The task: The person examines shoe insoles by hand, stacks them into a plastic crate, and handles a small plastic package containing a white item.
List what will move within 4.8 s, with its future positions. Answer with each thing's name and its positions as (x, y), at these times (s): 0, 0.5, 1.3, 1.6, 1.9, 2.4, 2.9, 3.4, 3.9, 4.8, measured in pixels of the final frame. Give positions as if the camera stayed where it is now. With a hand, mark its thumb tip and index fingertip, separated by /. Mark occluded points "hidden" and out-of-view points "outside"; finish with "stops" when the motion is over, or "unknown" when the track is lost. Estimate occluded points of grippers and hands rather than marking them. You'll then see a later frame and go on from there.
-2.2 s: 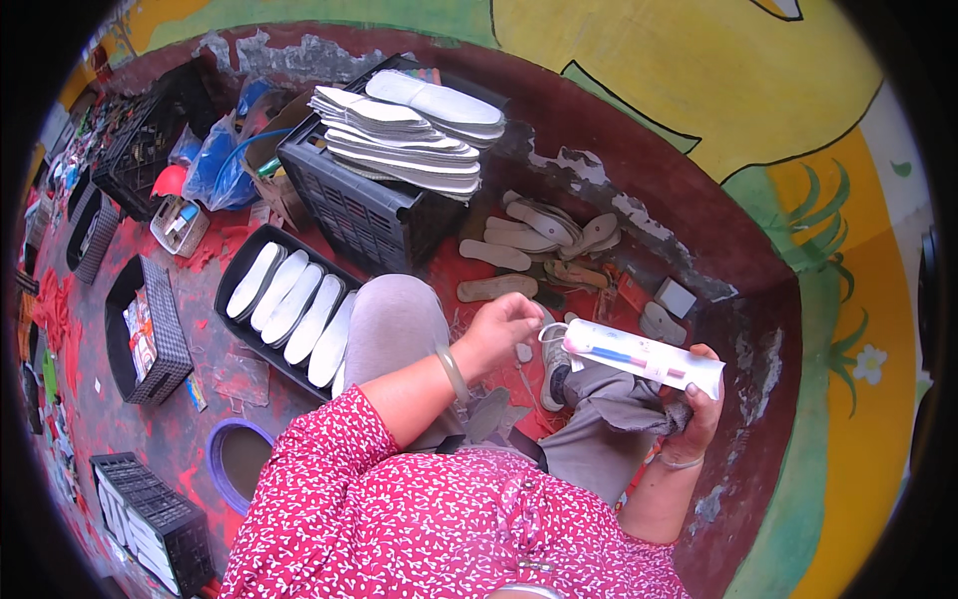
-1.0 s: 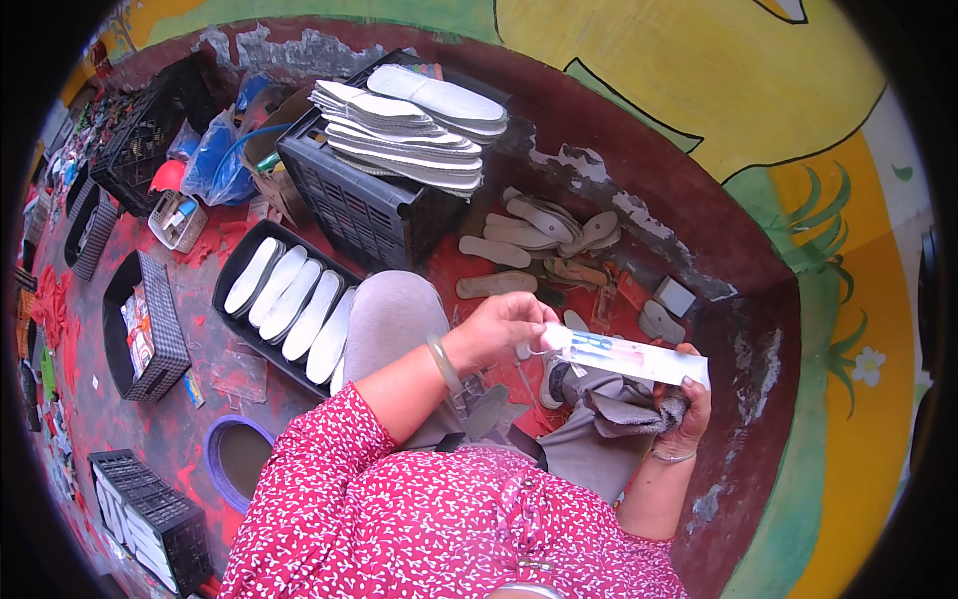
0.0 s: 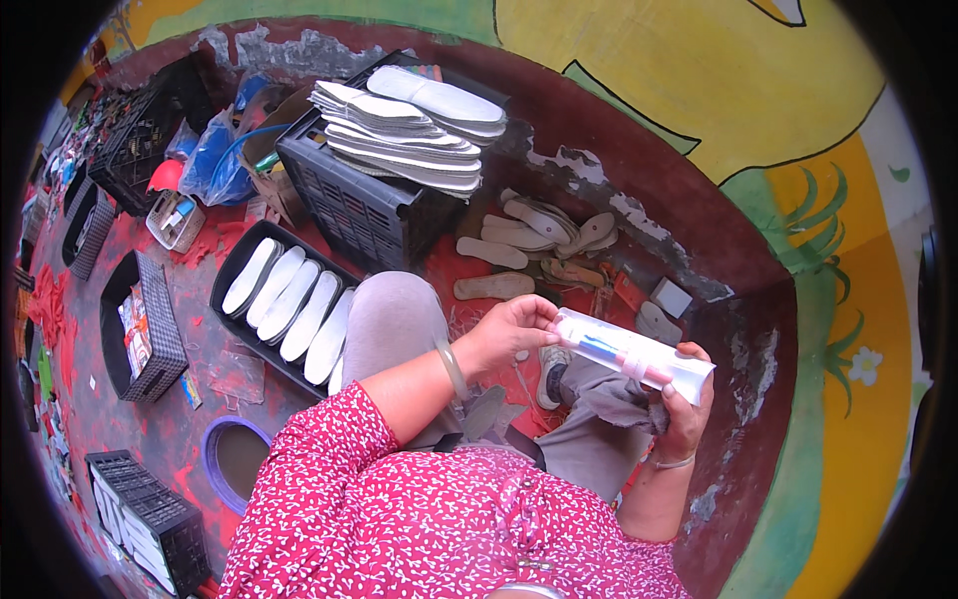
clear and white plastic sleeve: (633, 355) (632, 351) (626, 357) (613, 353) (641, 355) (650, 387) (557, 360) (551, 364) (552, 359) (555, 370)
pink and blue makeup brush: (618, 355) (618, 354) (606, 359) (595, 355) (569, 325) (562, 270) (586, 323) (577, 322) (573, 324) (584, 298)
gray cloth: (621, 400) (623, 401) (632, 409) (625, 408) (638, 409) (672, 413) (578, 389) (571, 390) (566, 386) (583, 384)
left hand: (554, 336)/(560, 318) (551, 334)/(565, 320) (542, 343)/(556, 337) (534, 332)/(542, 330) (523, 309)/(520, 305) (503, 270)/(499, 265) (536, 325)/(544, 306) (554, 317)/(565, 304) (542, 299)/(557, 291) (543, 304)/(555, 291)
right hand: (670, 388)/(683, 344) (679, 376)/(683, 341) (666, 379)/(671, 341) (654, 381)/(659, 342) (692, 382)/(689, 351) (699, 389)/(704, 357) (628, 324)/(616, 320) (610, 326)/(600, 319) (612, 327)/(606, 322) (614, 329)/(615, 313)

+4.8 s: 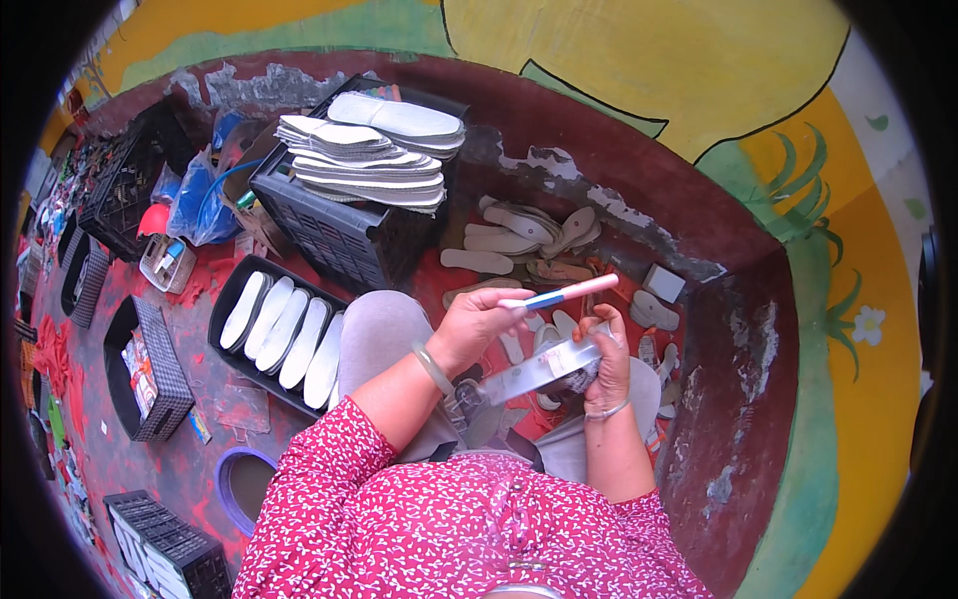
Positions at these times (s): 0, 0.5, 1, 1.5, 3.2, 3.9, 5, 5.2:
clear and white plastic sleeve: (540, 371) (551, 372) (541, 390) (544, 388) (549, 366) (525, 397) (526, 406) (526, 406)
pink and blue makeup brush: (560, 297) (569, 315) (556, 321) (562, 326) (569, 311) (537, 318) (533, 323) (535, 327)
gray cloth: (570, 382) (576, 387) (575, 390) (577, 390) (581, 380) (556, 396) stops
left hand: (518, 307)/(530, 293) (533, 331)/(536, 296) (522, 308)/(526, 318) (487, 277)/(524, 300) (453, 261)/(504, 259) (523, 306)/(530, 288) (506, 290)/(511, 285) (504, 292)/(512, 289)
right hand: (595, 324)/(596, 308) (612, 318)/(606, 312) (591, 321)/(577, 322) (601, 322)/(591, 320) (609, 316)/(606, 313) (567, 322)/(547, 325) (563, 324)/(538, 330) (562, 326)/(537, 332)

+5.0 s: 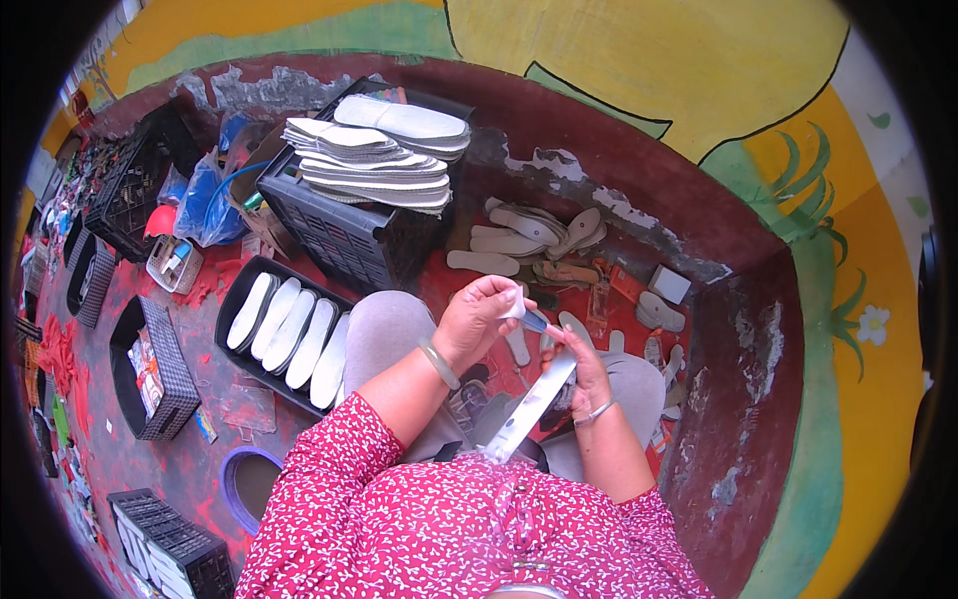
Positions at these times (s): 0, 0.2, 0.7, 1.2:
clear and white plastic sleeve: (531, 406) (531, 406) (531, 405) (535, 384)
pink and blue makeup brush: (539, 323) (540, 327) (538, 336) (554, 311)
left hand: (512, 290)/(516, 285) (510, 292)/(518, 289) (517, 302)/(529, 300) (535, 318)/(543, 288)
right hand: (569, 325)/(543, 331) (567, 327)/(543, 332) (565, 330)/(551, 337) (590, 320)/(573, 318)

